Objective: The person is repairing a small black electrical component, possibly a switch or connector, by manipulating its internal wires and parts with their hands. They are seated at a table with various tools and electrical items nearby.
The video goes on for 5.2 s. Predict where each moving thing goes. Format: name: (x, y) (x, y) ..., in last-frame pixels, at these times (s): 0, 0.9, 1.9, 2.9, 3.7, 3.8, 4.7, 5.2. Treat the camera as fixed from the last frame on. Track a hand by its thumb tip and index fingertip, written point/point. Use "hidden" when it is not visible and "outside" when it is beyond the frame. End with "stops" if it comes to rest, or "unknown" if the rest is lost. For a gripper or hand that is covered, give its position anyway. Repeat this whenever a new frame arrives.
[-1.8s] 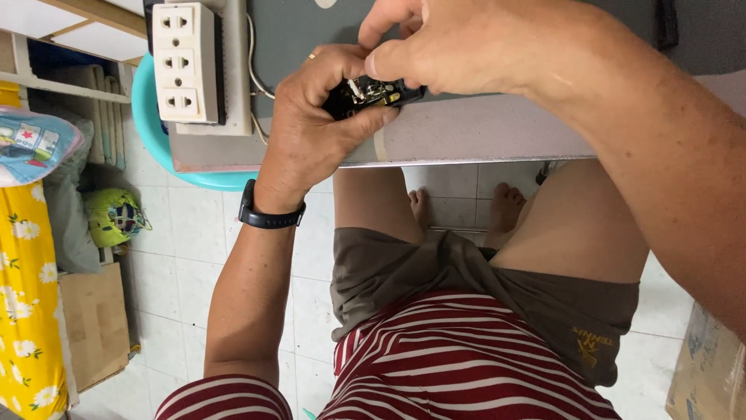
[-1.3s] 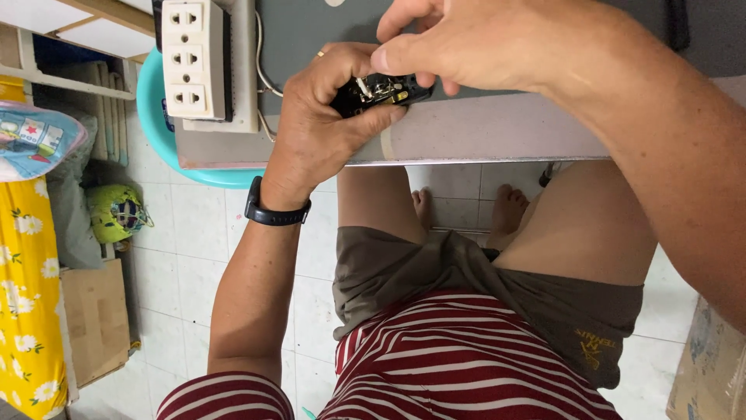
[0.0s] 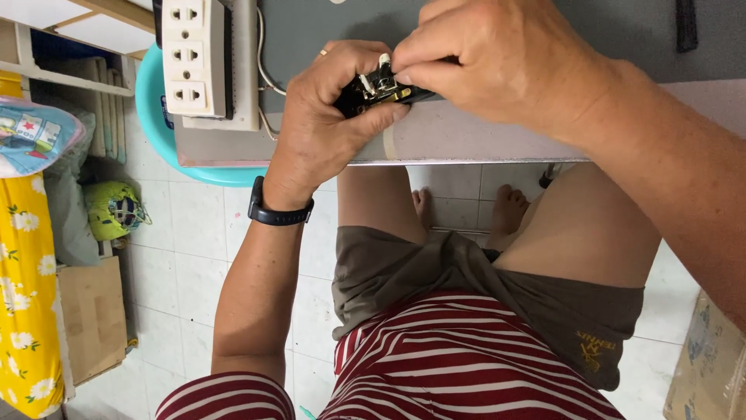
left hand: (406, 106)/(392, 76) (401, 105)/(387, 66) (398, 99)/(390, 67) (402, 99)/(396, 60) (398, 96)/(388, 61) (398, 98)/(386, 80) (398, 105)/(389, 76) (402, 109)/(386, 63)
right hand: (409, 59)/(413, 78) (400, 67)/(398, 69) (398, 64)/(396, 58) (385, 48)/(399, 74) (363, 50)/(410, 84) (376, 49)/(403, 84) (370, 57)/(419, 81) (415, 71)/(400, 66)

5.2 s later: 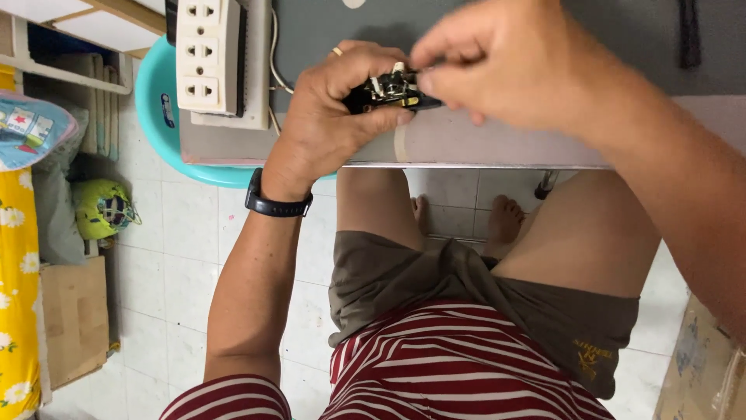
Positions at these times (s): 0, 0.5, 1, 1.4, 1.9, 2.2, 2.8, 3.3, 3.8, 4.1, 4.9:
open black switch body with brass contacts and lever: (390, 93) (389, 91) (393, 91) (391, 90) (394, 95) (386, 94) (379, 94) (379, 92) (377, 93) (376, 94) (370, 95)
left hand: (413, 117)/(402, 71) (416, 112)/(409, 78) (415, 110)/(408, 66) (405, 110)/(387, 69) (384, 119)/(374, 54) (394, 113)/(383, 64) (392, 113)/(390, 84) (397, 112)/(390, 79) (396, 114)/(388, 92) (397, 114)/(386, 91) (396, 119)/(378, 97)
right hand: (430, 80)/(414, 75) (424, 70)/(447, 95) (422, 72)/(415, 85) (413, 76)/(421, 79) (417, 79)/(427, 74) (416, 78)/(417, 76) (380, 60)/(412, 86) (401, 63)/(407, 77) (403, 67)/(410, 79) (404, 67)/(408, 80) (385, 73)/(399, 90)

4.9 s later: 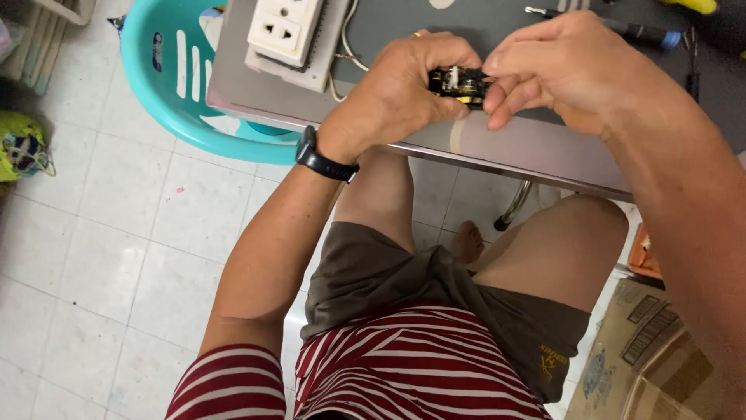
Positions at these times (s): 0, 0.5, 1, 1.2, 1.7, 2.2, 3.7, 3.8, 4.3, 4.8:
open black switch body with brass contacts and lever: (459, 85) (459, 87) (459, 86) (462, 85) (465, 89) (470, 96) (482, 99) stops
left hand: (470, 113)/(472, 88) (466, 116)/(469, 88) (466, 115)/(471, 89) (468, 113)/(467, 88) (464, 112)/(486, 68) (464, 115)/(487, 63) (462, 119)/(493, 73) (468, 119)/(493, 76) (459, 117)/(493, 78) (455, 119)/(488, 75)
right hand: (482, 69)/(486, 87) (487, 72)/(489, 88) (489, 66)/(488, 84) (482, 55)/(486, 86) (491, 66)/(499, 94) (494, 104)/(486, 68) (458, 127)/(517, 93) (465, 124)/(512, 91) (458, 129)/(512, 99) (484, 120)/(506, 91)

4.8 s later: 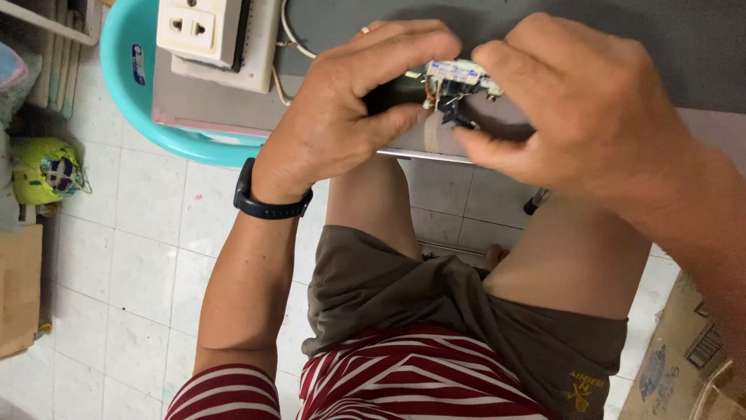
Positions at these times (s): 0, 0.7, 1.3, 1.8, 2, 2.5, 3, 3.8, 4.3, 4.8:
open black switch body with brass contacts and lever: (457, 81) (474, 76) (469, 77) (469, 76) (472, 73) (473, 74) (481, 50) (476, 59) (459, 60) (455, 65)
left hand: (422, 110)/(453, 45) (435, 102)/(463, 40) (445, 115)/(464, 34) (444, 125)/(470, 29) (448, 120)/(474, 30) (449, 127)/(474, 30) (455, 107)/(473, 27) (476, 72)/(483, 65) (471, 75)/(473, 43) (475, 77)/(474, 50)
right hand: (468, 105)/(490, 63) (476, 104)/(504, 71) (460, 108)/(495, 58) (450, 120)/(495, 60) (469, 105)/(492, 52) (450, 122)/(493, 55) (494, 74)/(501, 20) (509, 18)/(497, 40) (511, 21)/(479, 30) (499, 38)/(488, 53)

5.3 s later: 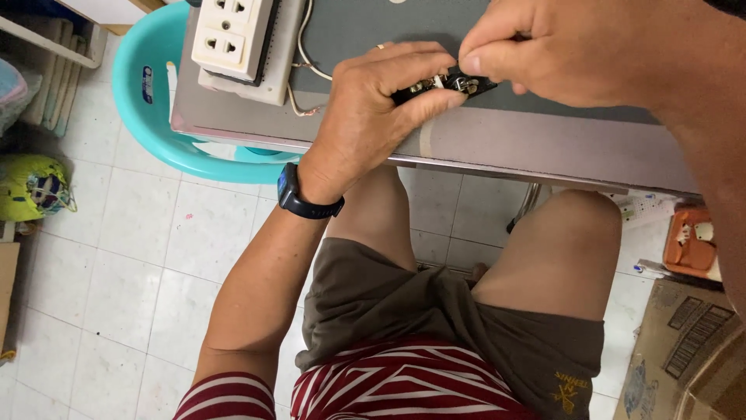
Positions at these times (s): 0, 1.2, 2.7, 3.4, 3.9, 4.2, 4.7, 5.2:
open black switch body with brass contacts and lever: (449, 85) (451, 94) (452, 89) (457, 88) (468, 90) (457, 90) (466, 72) (454, 79)
left hand: (462, 100)/(459, 65) (462, 98)/(454, 36) (461, 92)/(449, 83) (466, 90)/(466, 79) (470, 90)/(472, 72) (470, 96)/(474, 82) (471, 80)/(475, 67) (454, 85)/(470, 56)
right hand: (471, 55)/(487, 90) (465, 54)/(490, 96) (483, 48)/(464, 65) (480, 56)/(467, 61) (493, 47)/(475, 65) (483, 66)/(473, 60) outside outside

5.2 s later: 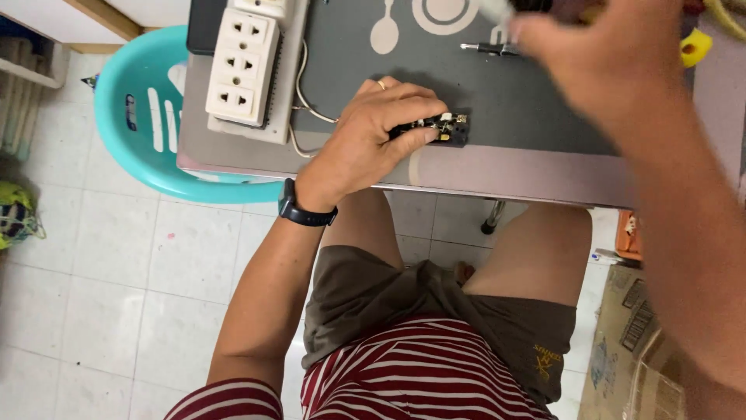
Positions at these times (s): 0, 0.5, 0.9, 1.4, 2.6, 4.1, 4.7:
black switch cover with white marks: (513, 9) (443, 113) (433, 115) (440, 118) stops
left hand: (434, 134)/(446, 112) (439, 132)/(428, 138) (428, 138)/(433, 79) (430, 147)/(428, 64) (420, 157)/(404, 80) (422, 151)/(439, 112) (413, 144)/(408, 128)
right hand: (510, 44)/(545, 29) (454, 129)/(458, 93) (448, 125)/(456, 98) (454, 132)/(453, 97) (452, 142)/(447, 89) (464, 151)/(464, 112) (465, 134)/(456, 85)

